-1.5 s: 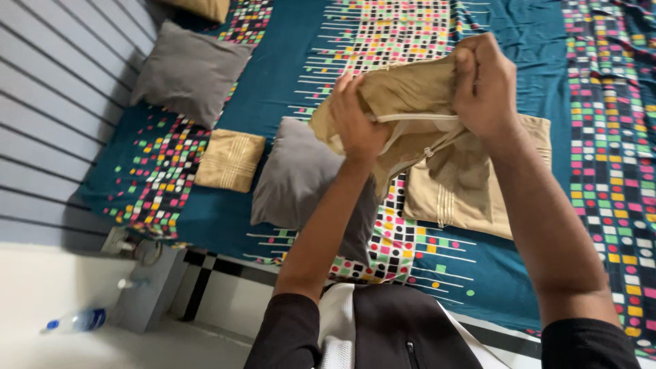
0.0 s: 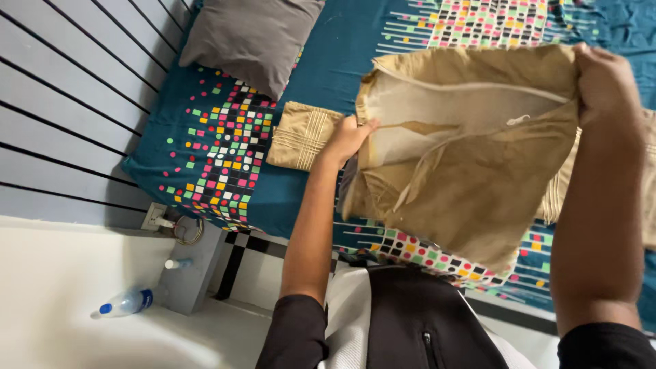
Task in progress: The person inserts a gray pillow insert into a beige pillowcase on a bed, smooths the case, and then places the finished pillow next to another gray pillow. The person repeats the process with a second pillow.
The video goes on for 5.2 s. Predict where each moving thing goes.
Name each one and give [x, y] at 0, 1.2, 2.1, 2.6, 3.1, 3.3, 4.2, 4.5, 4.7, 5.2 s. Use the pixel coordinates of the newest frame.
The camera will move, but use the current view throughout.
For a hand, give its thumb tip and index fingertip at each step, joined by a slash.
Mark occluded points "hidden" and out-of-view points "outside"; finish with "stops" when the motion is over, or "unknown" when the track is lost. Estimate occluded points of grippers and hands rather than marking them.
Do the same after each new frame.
beige striped pillowcase: [466, 154] [434, 169] [430, 167] [437, 171] [441, 186] [441, 185] [431, 185] [443, 184] [474, 194] [624, 219]
left hand: [377, 120]/[375, 119] [365, 166]/[363, 157] [369, 172]/[365, 173] [376, 159]/[359, 146] [382, 152]/[371, 140] [383, 150]/[372, 138] [367, 173]/[361, 174] [378, 175]/[374, 173] [399, 168]/[396, 163] [531, 153]/[528, 146]
right hand: [582, 45]/[567, 49] [393, 140]/[384, 137] [372, 121]/[372, 115] [376, 133]/[383, 130] [421, 145]/[432, 131] [452, 145]/[465, 131] [486, 210]/[487, 210] [518, 199]/[517, 199] [563, 205]/[560, 201] outside

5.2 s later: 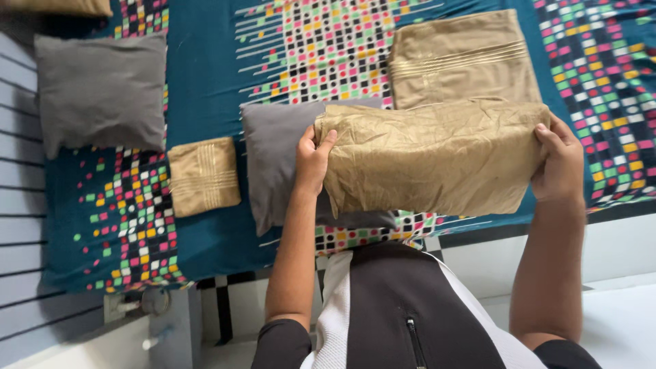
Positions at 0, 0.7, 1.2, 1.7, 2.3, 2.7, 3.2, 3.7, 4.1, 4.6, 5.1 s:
beige striped pillowcase: [430, 156] [509, 133] [535, 141] [539, 152] [536, 110] [506, 101] [459, 105] [453, 103] [455, 108] stops
left hand: [335, 131]/[334, 124] [417, 115]/[398, 96] [418, 150]/[427, 119] [428, 127]/[428, 122] [443, 106]/[442, 104] [429, 92]/[428, 104] [409, 88]/[396, 89] [404, 91]/[394, 89] [436, 100]/[430, 86] [459, 133]/[443, 116] [446, 143]/[424, 129]
right hand: [541, 127]/[534, 108] [644, 97]/[639, 83] outside outside [652, 61]/[645, 62] [597, 53]/[594, 53] [517, 63]/[520, 64] [506, 65]/[513, 59] [495, 87]/[506, 65] [494, 120]/[502, 101] [510, 130]/[524, 111]

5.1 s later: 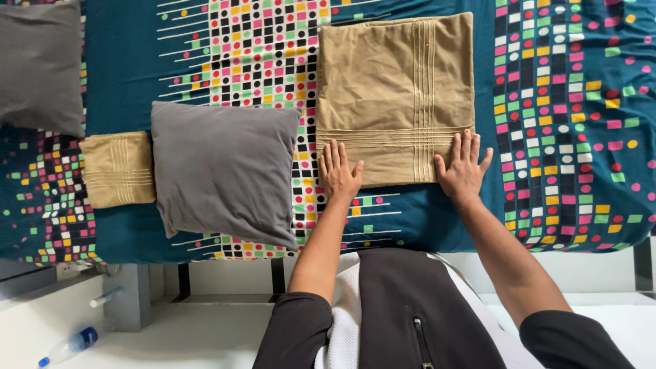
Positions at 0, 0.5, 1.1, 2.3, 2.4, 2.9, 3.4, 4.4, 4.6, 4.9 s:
left hand: [361, 163]/[339, 143] [354, 155]/[336, 135] [348, 151]/[330, 131] [355, 155]/[336, 134] [357, 155]/[339, 135] [357, 164]/[340, 144] [296, 198]/[279, 176] [214, 221]/[194, 211] [205, 214]/[191, 208] [173, 206]/[176, 207]
right hand: [436, 157]/[459, 135] [377, 156]/[379, 131] [328, 110]/[328, 81] [412, 80]/[427, 53] [418, 95]/[433, 69] [432, 156]/[449, 132] [351, 182]/[367, 158] [205, 211]/[195, 186] [207, 207]/[195, 183] [196, 197]/[189, 174]

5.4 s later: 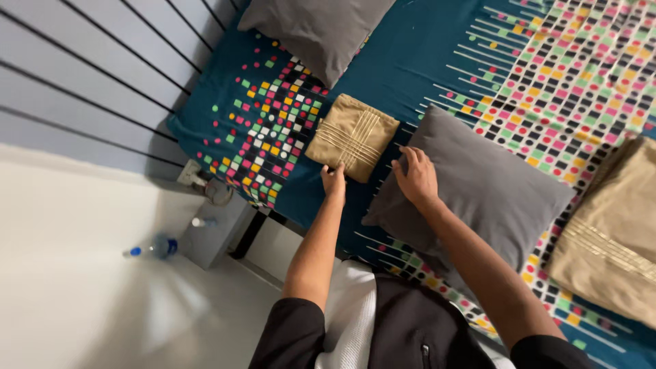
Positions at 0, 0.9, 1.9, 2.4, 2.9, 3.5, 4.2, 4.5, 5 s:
beige striped pillowcase: [353, 137] [372, 136] [624, 243] outside outside outside outside outside outside
left hand: [344, 159]/[331, 159] [356, 146]/[355, 143] [585, 224]/[582, 218] outside outside outside outside outside outside
right hand: [393, 163]/[402, 147] [391, 143]/[393, 144] [651, 264]/outside outside outside outside outside outside outside

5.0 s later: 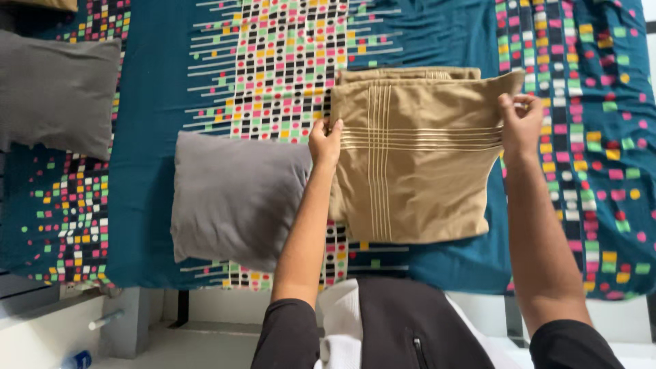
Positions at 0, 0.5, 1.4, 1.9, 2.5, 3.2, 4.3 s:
beige striped pillowcase: [415, 159] [409, 164] [405, 151] [404, 146] [390, 173] stops
left hand: [340, 122]/[334, 121] [341, 116]/[333, 115] [342, 180]/[331, 174] [334, 199]/[325, 195] [291, 230]/[286, 220] [211, 253]/[194, 238] [199, 199]/[188, 178]
right hand: [505, 98]/[516, 101] [474, 116]/[488, 110] [466, 175]/[484, 167] [467, 200]/[485, 191] [381, 228]/[397, 211] [210, 243]/[214, 214] [194, 195]/[191, 172]

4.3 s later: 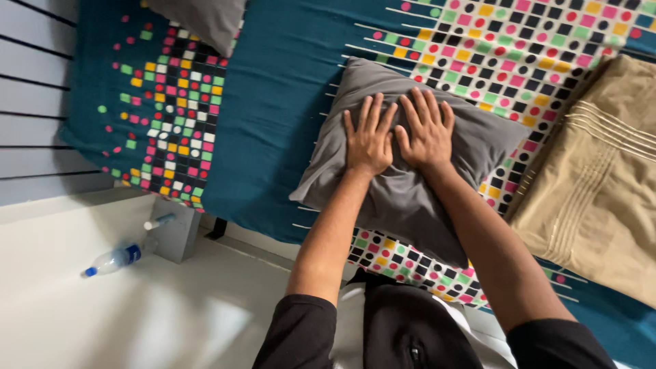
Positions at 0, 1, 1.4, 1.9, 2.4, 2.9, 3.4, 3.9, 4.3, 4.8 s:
gray square pillow: [408, 159] [408, 159] [408, 159] [408, 159] [408, 159] [408, 159] [408, 159] [408, 159] [425, 150] [428, 148]
left hand: [392, 134]/[393, 104] [407, 209]/[396, 182] [402, 214]/[392, 186] [386, 188]/[379, 160] [393, 192]/[383, 165] [394, 207]/[376, 180] [378, 197]/[360, 170] [386, 176]/[371, 149] [373, 167]/[362, 147] [338, 148]/[335, 143]
right hand: [398, 129]/[405, 98] [408, 203]/[428, 169] [407, 211]/[427, 182] [391, 186]/[406, 156] [398, 194]/[412, 162] [410, 215]/[426, 188] [393, 201]/[407, 175] [402, 180]/[418, 153] [455, 182]/[502, 175] [458, 182]/[500, 178]

